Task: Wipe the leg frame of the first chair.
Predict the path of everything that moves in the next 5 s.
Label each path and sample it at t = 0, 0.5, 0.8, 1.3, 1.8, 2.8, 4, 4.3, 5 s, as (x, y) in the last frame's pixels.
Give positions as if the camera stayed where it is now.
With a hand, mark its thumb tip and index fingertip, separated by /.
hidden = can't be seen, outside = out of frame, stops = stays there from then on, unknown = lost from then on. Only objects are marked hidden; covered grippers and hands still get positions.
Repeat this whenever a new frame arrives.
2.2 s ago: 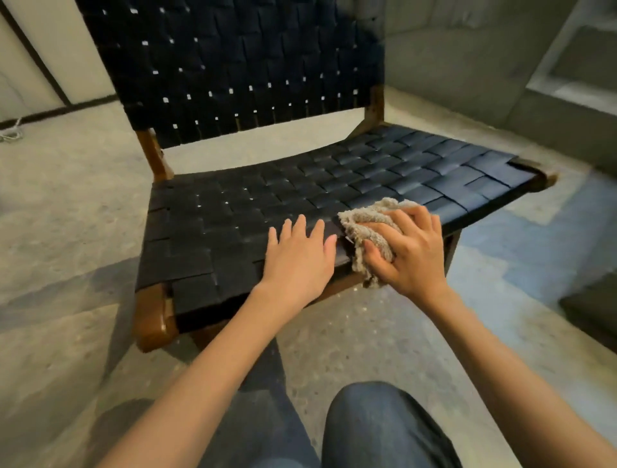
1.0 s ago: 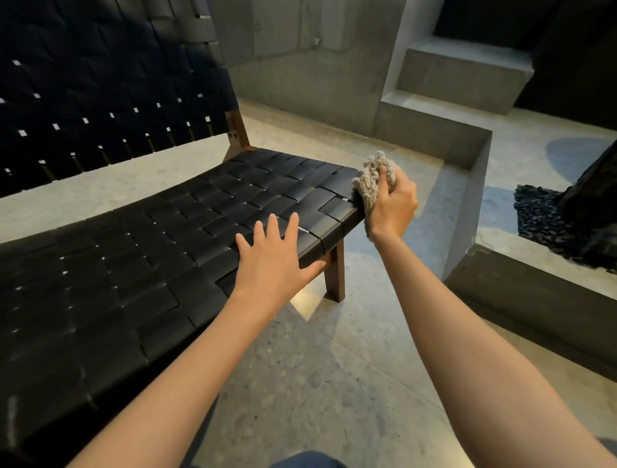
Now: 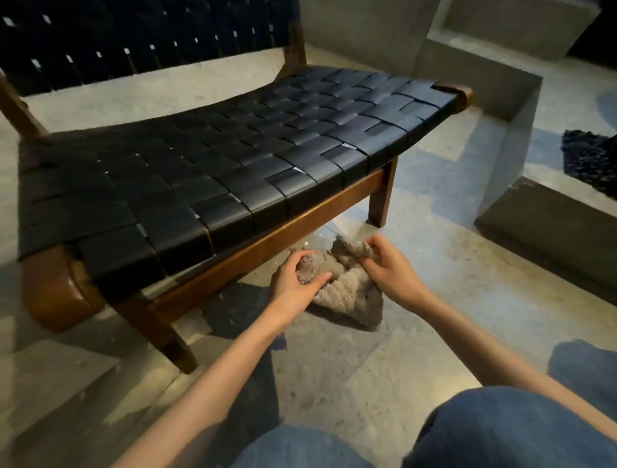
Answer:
gray textured cleaning cloth: (345, 283) (304, 317) (270, 301) (229, 310) (218, 282) (338, 206) (251, 262) (215, 282) (181, 352)
left hand: (328, 272)/(317, 250) (282, 302)/(297, 290) (238, 318)/(237, 306) (170, 298)/(179, 294) (180, 305)/(167, 270) (327, 224)/(324, 189) (233, 286)/(224, 245) (183, 312)/(187, 272) (115, 359)/(109, 349)
right hand: (361, 255)/(359, 253) (322, 283)/(304, 287) (312, 305)/(298, 279) (261, 241)/(259, 248) (211, 297)/(196, 255) (335, 211)/(337, 188) (249, 273)/(257, 235) (208, 297)/(213, 262) (210, 316)/(205, 306)

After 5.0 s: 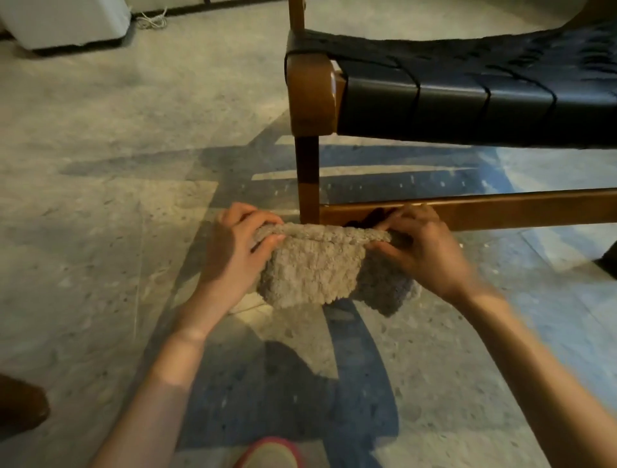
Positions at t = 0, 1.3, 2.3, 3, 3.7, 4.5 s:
gray textured cleaning cloth: (330, 264) (300, 142) (310, 254) (317, 293) (554, 312) hidden
left hand: (279, 233)/(278, 223) (293, 150)/(292, 129) (305, 254)/(298, 228) (311, 290)/(315, 287) (557, 286)/(535, 276) unknown
right hand: (373, 245)/(371, 234) (318, 161)/(310, 142) (317, 261)/(313, 242) (324, 288)/(318, 284) (567, 290)/(572, 259) unknown

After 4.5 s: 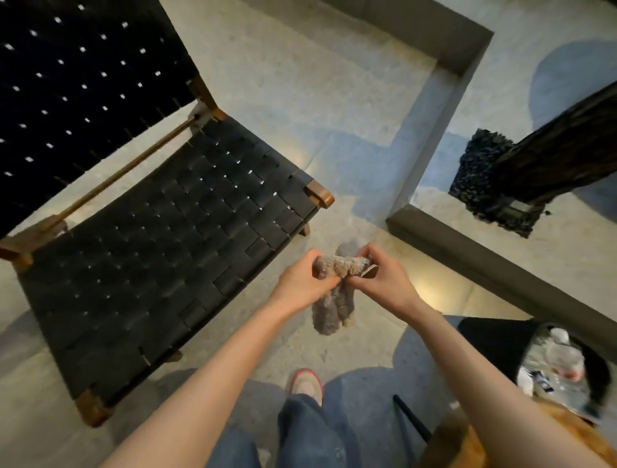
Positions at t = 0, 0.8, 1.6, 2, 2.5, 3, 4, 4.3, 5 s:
gray textured cleaning cloth: (337, 284) (392, 126) (353, 183) (330, 214) (317, 215) (306, 206) (298, 208) (297, 221) (308, 221)
left hand: (340, 276)/(331, 264) (382, 138)/(374, 147) (354, 197)/(352, 199) (332, 223)/(323, 224) (309, 221)/(305, 223) (302, 207)/(292, 209) (299, 208)/(290, 204) (307, 219)/(294, 221) (305, 220)/(303, 220)
right hand: (345, 279)/(354, 266) (396, 125)/(400, 107) (358, 178)/(352, 167) (329, 200)/(327, 195) (322, 201)/(321, 198) (310, 199)/(308, 191) (305, 205)/(299, 201) (307, 217)/(313, 217) (308, 216)/(312, 218)

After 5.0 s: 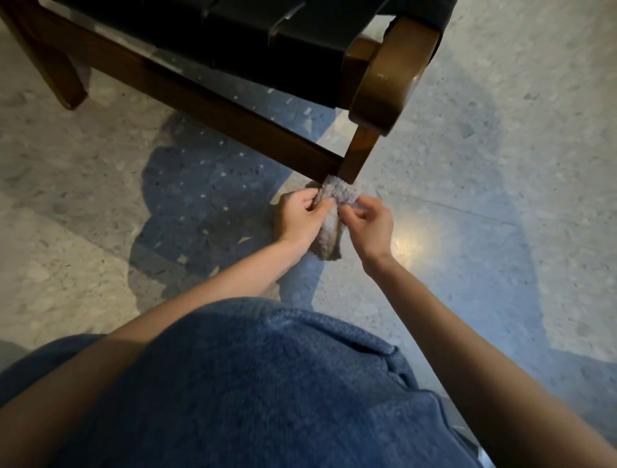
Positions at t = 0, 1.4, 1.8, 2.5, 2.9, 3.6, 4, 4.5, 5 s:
gray textured cleaning cloth: (332, 209) (268, 236) (82, 236) hidden hidden hidden hidden hidden hidden
left hand: (330, 199)/(330, 199) (272, 222)/(274, 208) (95, 204)/(138, 164) unknown
right hand: (342, 205)/(341, 216) (284, 222)/(294, 224) (127, 210)/(125, 179) unknown

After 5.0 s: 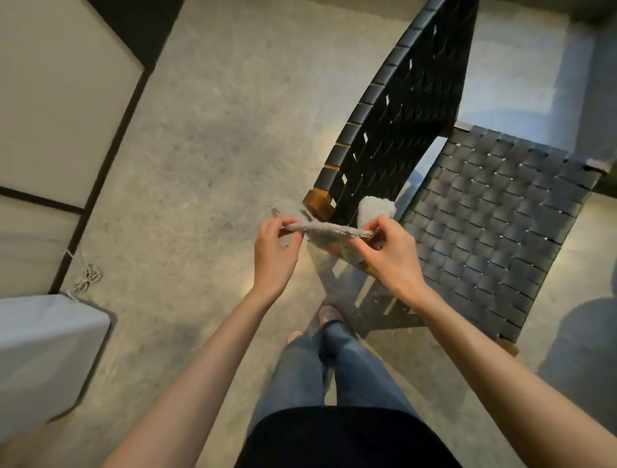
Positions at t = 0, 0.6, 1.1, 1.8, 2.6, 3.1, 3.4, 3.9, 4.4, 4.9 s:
gray textured cleaning cloth: (334, 231) (323, 199) (330, 215) (351, 254) (341, 279) (347, 273) (349, 268) (340, 260) (319, 254) (340, 264)
left hand: (300, 229)/(301, 221) (312, 205)/(309, 178) (312, 222)/(314, 224) (339, 248)/(340, 249) (340, 265)/(343, 260) (349, 274)/(350, 253) (350, 262)/(346, 247) (336, 258)/(341, 250) (317, 250)/(323, 245) (338, 260)/(339, 251)
right hand: (349, 239)/(361, 235) (324, 210)/(326, 201) (325, 224)/(338, 206) (353, 261)/(363, 249) (348, 285)/(344, 285) (355, 275)/(361, 274) (358, 270)/(365, 275) (341, 259)/(343, 253) (321, 253)/(318, 252) (347, 267)/(345, 264)

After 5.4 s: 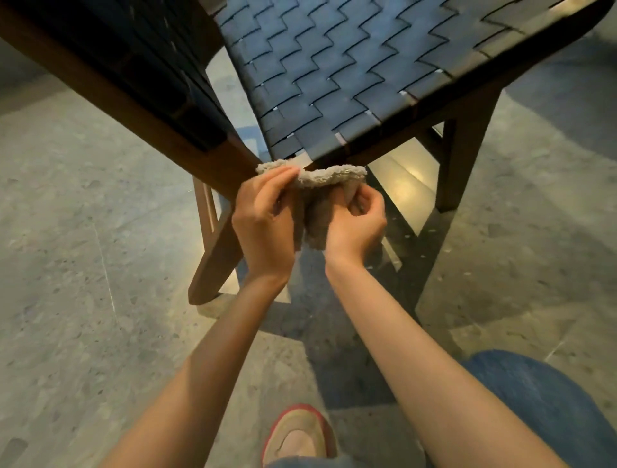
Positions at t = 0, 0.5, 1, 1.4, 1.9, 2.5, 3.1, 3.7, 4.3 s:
gray textured cleaning cloth: (312, 195) (329, 188) (382, 151) (374, 120) (400, 111) (548, 39) (483, 145) (473, 134) (465, 150)
left hand: (290, 188)/(286, 167) (313, 161)/(316, 129) (367, 141)/(382, 94) (344, 179)/(336, 129) (352, 164)/(370, 101) (532, 63)/outside (452, 184)/(478, 151) (466, 145)/(447, 131) (455, 149)/(449, 142)
right hand: (336, 188)/(353, 180) (364, 171)/(354, 167) (440, 121)/(445, 112) (354, 165)/(357, 108) (404, 112)/(408, 82) (534, 58)/outside (525, 137)/(523, 120) (495, 127)/(500, 101) (479, 134)/(482, 113)

